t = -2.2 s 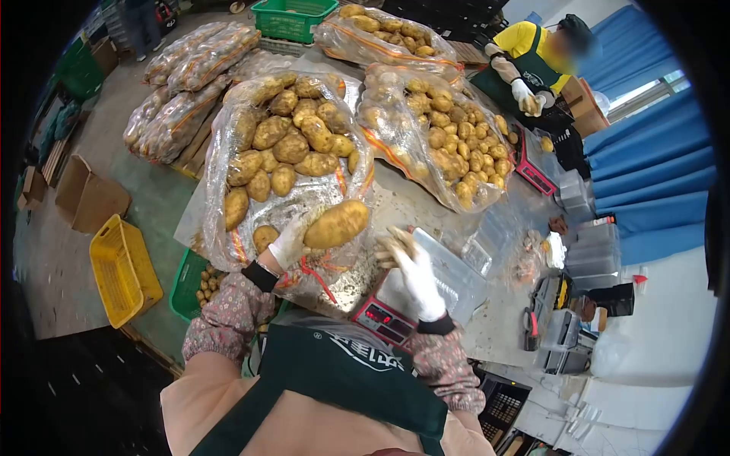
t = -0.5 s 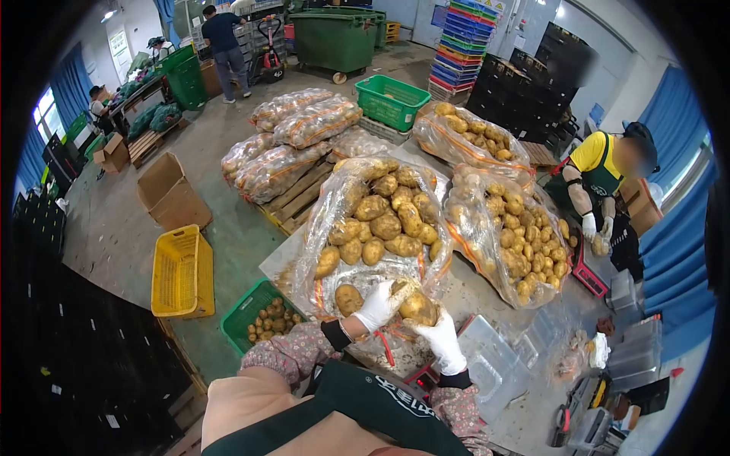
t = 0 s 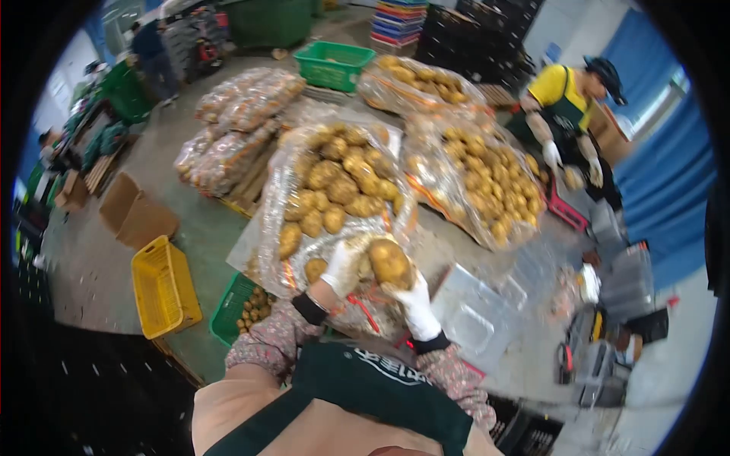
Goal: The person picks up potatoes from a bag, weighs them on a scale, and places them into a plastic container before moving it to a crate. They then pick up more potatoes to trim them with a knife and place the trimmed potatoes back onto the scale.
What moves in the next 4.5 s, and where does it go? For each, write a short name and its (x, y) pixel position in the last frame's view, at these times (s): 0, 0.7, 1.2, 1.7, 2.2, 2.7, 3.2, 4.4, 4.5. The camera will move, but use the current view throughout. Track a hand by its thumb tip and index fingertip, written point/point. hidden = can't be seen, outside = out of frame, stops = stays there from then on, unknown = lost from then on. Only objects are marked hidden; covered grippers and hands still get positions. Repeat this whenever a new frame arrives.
large long brown potato: (390, 264) (481, 325) (473, 334) stops
oval yellow potato with dark mark: hidden hidden hidden hidden (504, 224) (475, 250) (428, 245) (367, 231) (370, 231)
left hand: (371, 235)/(383, 235) (402, 257)/(407, 260) (491, 241)/(491, 234) (496, 240)/(507, 229) (506, 233)/(500, 217) (479, 269)/(488, 250) (412, 236)/(424, 236) (345, 222)/(367, 220) (354, 223)/(377, 222)
right hand: (382, 286)/(394, 257) (478, 339)/(503, 315) (494, 340)/(508, 325) (522, 362)/(526, 356) (531, 350)/(534, 345) (508, 290)/(517, 276) (449, 248)/(458, 235) (380, 240)/(393, 234) (380, 242)/(390, 235)

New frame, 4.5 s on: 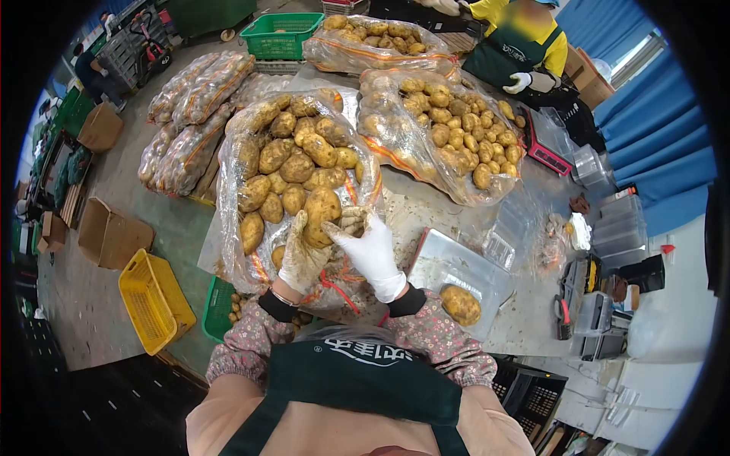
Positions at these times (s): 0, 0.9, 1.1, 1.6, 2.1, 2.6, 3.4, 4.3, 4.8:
large long brown potato: (460, 304) (460, 304) (460, 304) (460, 304) (460, 304) (460, 304) (463, 313) (468, 315) (474, 315)
oval yellow potato with dark mark: (322, 217) (317, 218) (319, 216) (301, 221) (297, 230) (381, 271) (476, 286) (476, 290) (468, 286)
left hand: (301, 212)/(329, 204) (297, 223)/(321, 212) (298, 222)/(330, 212) (327, 246)/(325, 223) (322, 255)/(314, 223) (381, 239)/(389, 241) (447, 317)/(462, 297) (471, 288)/(487, 274) (462, 282)/(477, 273)
right hand: (334, 227)/(346, 216) (353, 226)/(372, 213) (322, 245)/(346, 223) (324, 248)/(331, 232) (383, 212)/(394, 197) (395, 292)/(401, 240) (476, 299)/(488, 275) (474, 329)/(492, 317) (481, 332)/(495, 308)

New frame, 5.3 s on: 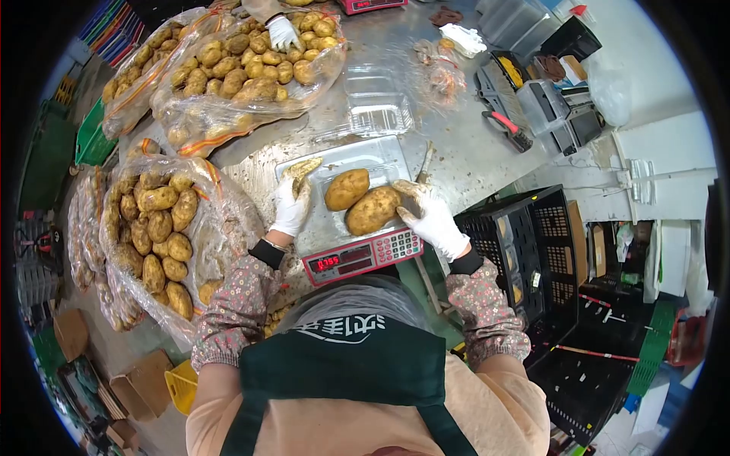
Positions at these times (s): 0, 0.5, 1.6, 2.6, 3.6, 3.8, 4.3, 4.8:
large long brown potato: (373, 211) (373, 211) (394, 202) (300, 228) hidden hidden hidden hidden
oval yellow potato with dark mark: (347, 189) (347, 189) (349, 201) hidden (342, 214) stops
left hand: (304, 183)/(306, 171) (340, 199)/(347, 172) (348, 215)/(359, 175) (300, 249)/(291, 209) (191, 347)/(189, 347) (187, 310)/(185, 310) (190, 271)/(162, 255) (193, 267)/(175, 261)
right hand: (402, 211)/(400, 185) (395, 220)/(387, 182) (399, 218)/(406, 183) (315, 240)/(315, 202) (273, 245)/(263, 238) (296, 226)/(286, 220) (362, 194)/(351, 185) (359, 197)/(349, 189)

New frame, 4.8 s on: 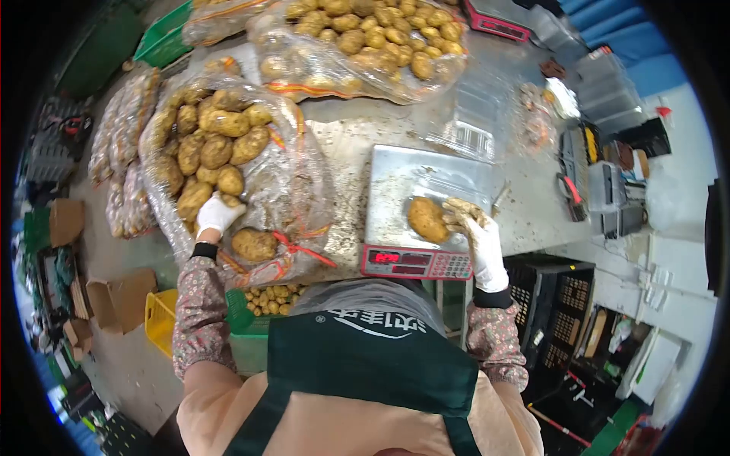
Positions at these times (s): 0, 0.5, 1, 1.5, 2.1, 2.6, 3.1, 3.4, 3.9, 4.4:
plump oval yellow potato: (226, 202) (261, 203) (280, 216) (277, 217) (273, 219) (275, 220) (286, 214) (279, 223) (282, 239) (338, 241)
left hand: (240, 209)/(220, 194) (237, 196)/(258, 186) (246, 207)/(267, 191) (236, 216)/(255, 199) (244, 223)/(254, 200) (237, 222)/(256, 203) (263, 248)/(256, 199) (285, 262)/(247, 201) (298, 274)/(252, 226) (304, 218)/(315, 208)
right hand: (462, 215)/(453, 202) (375, 219)/(368, 199) (307, 223)/(306, 198) (319, 199)/(319, 175) (285, 239)/(290, 201) (315, 206)/(302, 202) (283, 252)/(289, 190) (283, 251)/(291, 193) (281, 284)/(279, 220) (335, 283)/(352, 213)

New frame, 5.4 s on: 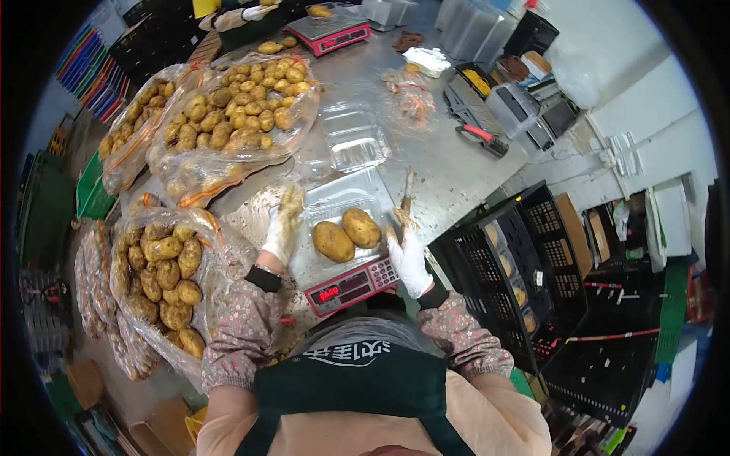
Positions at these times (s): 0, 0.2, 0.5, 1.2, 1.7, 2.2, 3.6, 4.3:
oval yellow potato with dark mark: (362, 227) (362, 227) (362, 227) (349, 232) (415, 244) (534, 234) (514, 222) hidden
plump oval yellow potato: (333, 241) (333, 241) (333, 241) (338, 227) (456, 275) (536, 241) (511, 221) hidden
clear plastic clamshell container: (344, 222) (347, 231) (346, 234) (348, 232) (443, 260) (538, 236) (514, 220) (509, 219)
clear plastic clamshell container: (354, 137) (354, 137) (354, 137) (354, 137) (354, 137) (354, 137) (376, 135) (351, 216)
left hand: (300, 199)/(299, 192) (315, 236)/(305, 210) (316, 266)/(313, 257) (304, 247)/(305, 230) (410, 212)/(418, 206) (358, 168)/(354, 162) (389, 140)/(378, 139) (251, 135)/(246, 128)
right hand: (387, 230)/(397, 212) (401, 233)/(400, 227) (391, 248)/(388, 242) (384, 265)/(381, 262) (468, 242)/(451, 243) (553, 238)/(544, 233) (542, 223)/(535, 218) (518, 203)/(513, 199)

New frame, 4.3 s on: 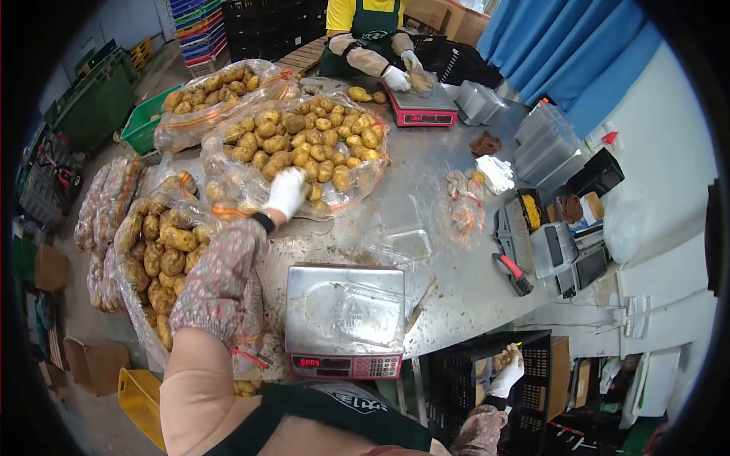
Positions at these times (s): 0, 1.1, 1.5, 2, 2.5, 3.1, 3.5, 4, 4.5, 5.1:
large muddy potato: hidden (225, 273) (195, 322) (187, 334) (193, 334) (196, 331) (195, 342) (199, 339) (196, 329) (194, 314)
left hand: (305, 187)/(304, 176) (241, 292)/(213, 259) (218, 341)/(200, 310) (211, 346)/(174, 316) (216, 349)/(178, 315) (213, 345)/(177, 316) (212, 354)/(184, 321) (222, 352)/(186, 317) (195, 341)/(199, 316) (168, 307)/(189, 295)
right hand: (516, 350)/(514, 344) (297, 296)/(297, 274) (210, 326)/(208, 317) (194, 337)/(184, 314) (205, 334)/(204, 323) (215, 315)/(214, 307) (209, 349)/(208, 339) (206, 343)/(213, 340) (348, 279)/(349, 259) (428, 316)/(437, 321)

